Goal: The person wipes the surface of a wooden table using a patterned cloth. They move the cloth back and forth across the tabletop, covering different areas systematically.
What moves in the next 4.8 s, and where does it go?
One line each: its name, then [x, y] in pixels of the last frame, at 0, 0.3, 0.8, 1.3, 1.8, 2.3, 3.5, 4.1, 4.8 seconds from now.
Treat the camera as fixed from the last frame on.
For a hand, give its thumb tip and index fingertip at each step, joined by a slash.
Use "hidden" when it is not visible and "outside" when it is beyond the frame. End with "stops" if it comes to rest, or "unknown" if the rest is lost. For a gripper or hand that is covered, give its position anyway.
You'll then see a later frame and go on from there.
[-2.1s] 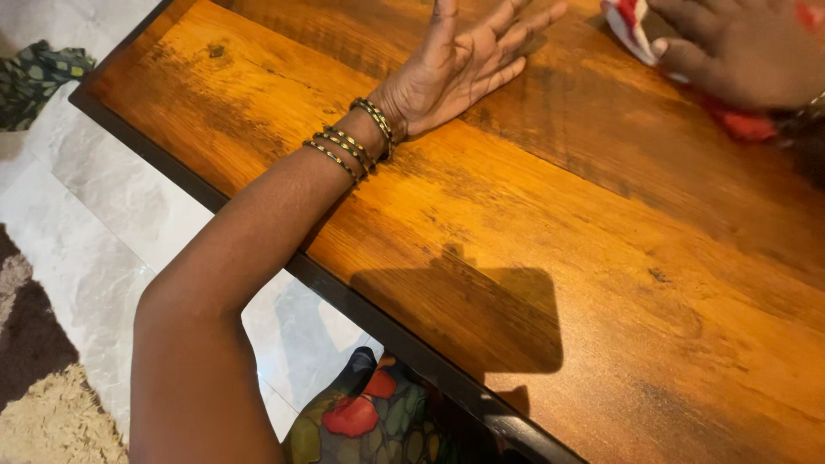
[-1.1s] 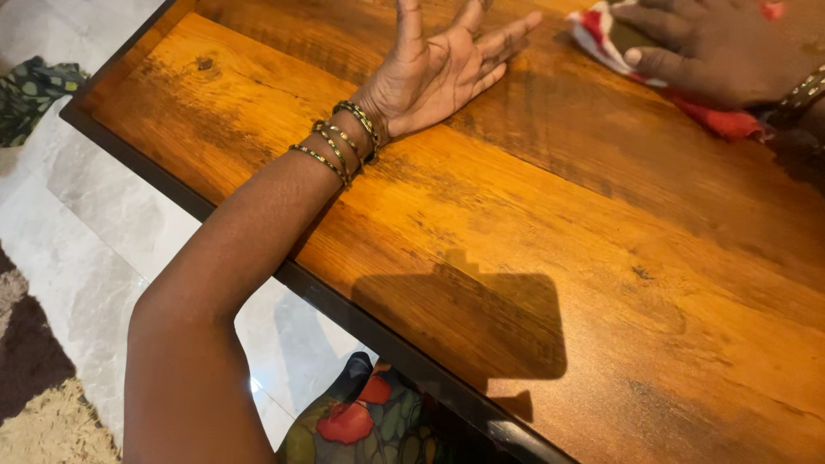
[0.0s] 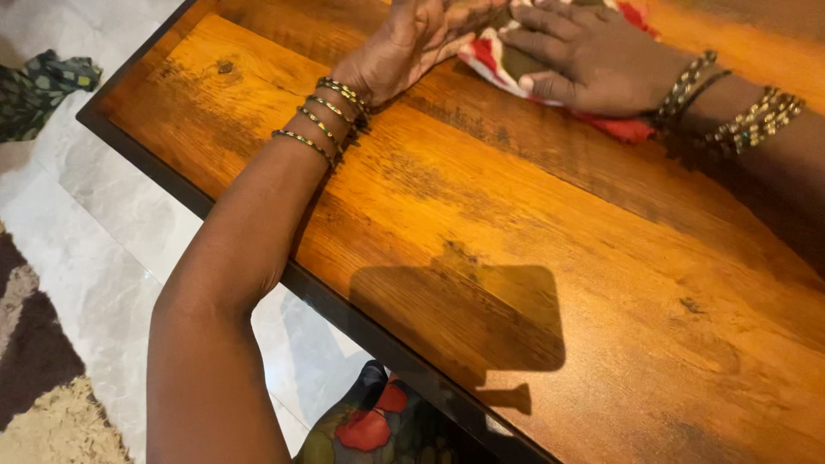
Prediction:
olive, red and white patterned cloth: [567, 58] [455, 229] [546, 76] [611, 189] [706, 351] outside outside outside [797, 417]
left hand: outside [432, 2]/outside unknown
right hand: [527, 91]/[508, 32] [438, 293]/[386, 244] [518, 116]/[485, 75] unknown

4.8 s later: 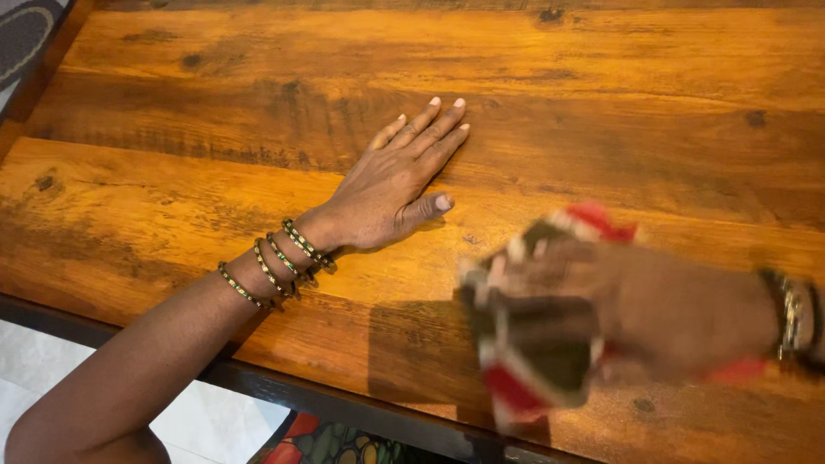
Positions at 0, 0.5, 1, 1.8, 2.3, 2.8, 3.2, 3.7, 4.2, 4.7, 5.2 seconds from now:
olive, red and white patterned cloth: [586, 313] [712, 75] [572, 346] [593, 253] [630, 163] [676, 98] [597, 252] outside outside outside outside
left hand: [456, 206]/[460, 124] [466, 231]/[456, 144] [458, 223]/[459, 149] [458, 231]/[465, 153] [460, 223]/[463, 150] outside/[688, 423] [614, 421]/[670, 351] outside/[732, 343] outside outside/[721, 461] outside/[680, 451]
right hand: [574, 396]/[498, 342] [669, 112]/[649, 43] [565, 420]/[490, 367] [576, 327]/[520, 267] [603, 225]/[552, 164] [636, 141]/[608, 71] [580, 300]/[523, 237] [729, 220]/[703, 134] outside [785, 383]/[723, 285] outside

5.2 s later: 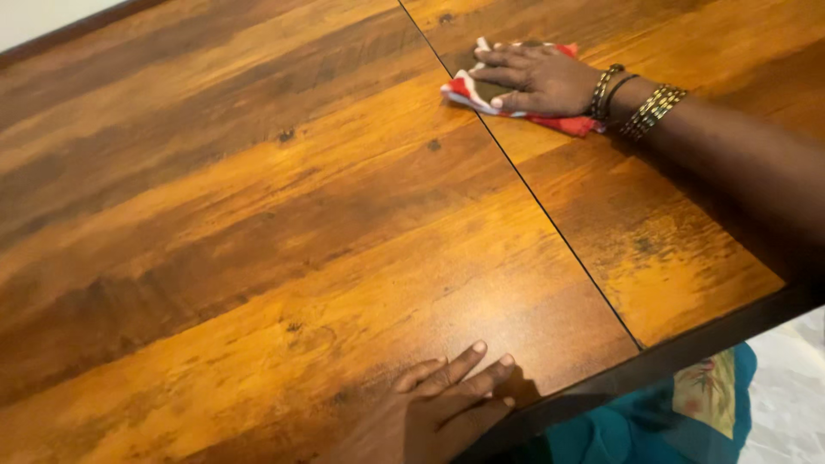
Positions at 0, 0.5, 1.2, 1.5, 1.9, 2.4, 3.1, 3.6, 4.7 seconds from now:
olive, red and white patterned cloth: [522, 88] [470, 204] [570, 57] [476, 174] [480, 155] [522, 103] [556, 58] [535, 88] [602, 42]
left hand: [476, 447]/[503, 409] [493, 426]/[514, 399] [477, 435]/[505, 403] [483, 426]/[506, 400] [489, 438]/[510, 405] [487, 423]/[510, 399] [482, 429]/[511, 399] [481, 428]/[512, 401] [483, 441]/[513, 401]
right hand: [495, 111]/[472, 74] [467, 254]/[414, 218] [533, 76]/[521, 37] [464, 219]/[422, 187] [465, 196]/[422, 161] [493, 132]/[471, 95] [527, 79]/[511, 56] [504, 112]/[487, 74] [573, 54]/[565, 19]

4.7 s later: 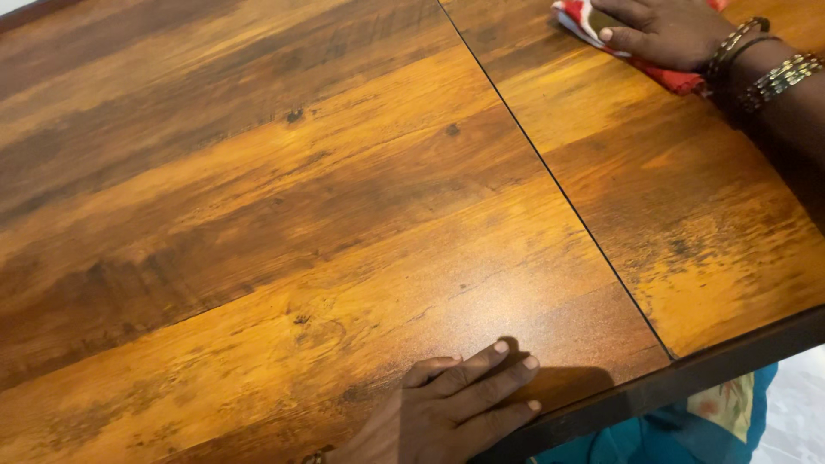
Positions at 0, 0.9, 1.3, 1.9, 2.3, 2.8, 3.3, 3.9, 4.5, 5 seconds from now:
olive, red and white patterned cloth: [638, 26] [484, 203] [503, 173] [513, 170] [501, 358] [492, 218] [513, 165] [490, 219] [520, 138] [530, 119]
left hand: [497, 447]/[527, 406] [500, 449]/[524, 409] [498, 444]/[528, 416] [470, 422]/[468, 393] [380, 348]/[381, 304] [388, 337]/[388, 295] [454, 338]/[436, 328] [487, 430]/[482, 398] [500, 423]/[523, 388] [444, 333]/[400, 246]
right hand: [605, 39]/outside [467, 262]/[411, 223] [483, 217]/[448, 175] [505, 228]/[448, 188] [537, 449]/[465, 432] [486, 278]/[428, 244] [502, 221]/[451, 189] [483, 275]/[432, 238] [503, 185]/[460, 147] [499, 154]/[472, 114]

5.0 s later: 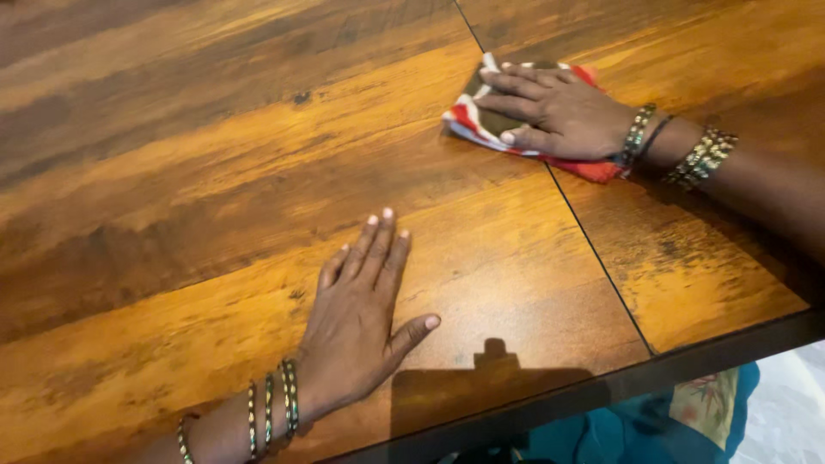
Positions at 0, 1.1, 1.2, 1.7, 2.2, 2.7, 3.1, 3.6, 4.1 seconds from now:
olive, red and white patterned cloth: [535, 113] [482, 310] [487, 347] [534, 139] [479, 333] [540, 128] [497, 230] [500, 272] [462, 106]
left hand: [436, 320]/[398, 232] [398, 314]/[368, 225] [397, 316]/[369, 224] [389, 295]/[368, 226] [386, 305]/[373, 227] [396, 303]/[374, 227] [407, 315]/[372, 225] [408, 314]/[370, 225] [407, 315]/[363, 227]
right hand: [502, 147]/[477, 106] [476, 373]/[419, 325] [491, 431]/[420, 389] [507, 170]/[482, 126] [487, 403]/[429, 368] [512, 160]/[491, 116] [492, 296]/[434, 251] [519, 336]/[453, 306] [460, 147]/[420, 123]

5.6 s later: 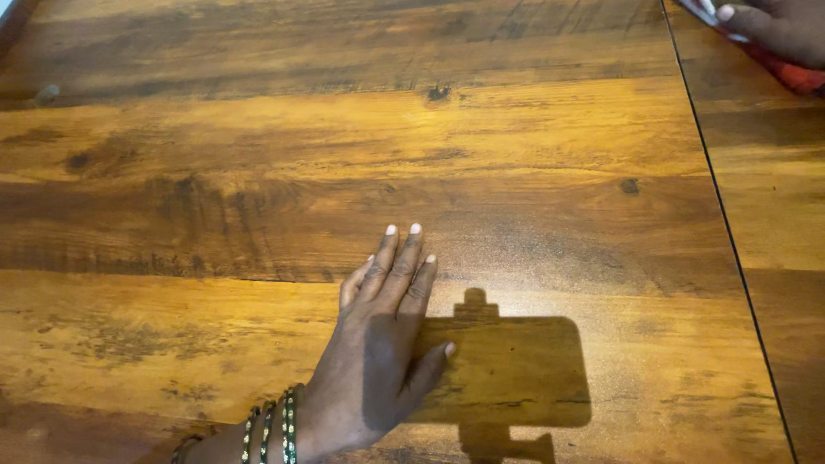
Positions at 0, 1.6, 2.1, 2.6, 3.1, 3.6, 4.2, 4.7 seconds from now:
olive, red and white patterned cloth: [767, 36] hidden [795, 39] [792, 271] outside outside outside outside
left hand: [449, 344]/[421, 259] [465, 356]/[432, 257] [475, 364]/[436, 258] [623, 443]/[567, 284] outside/[654, 318] outside/[663, 311] outside/[677, 320] outside/[698, 365]

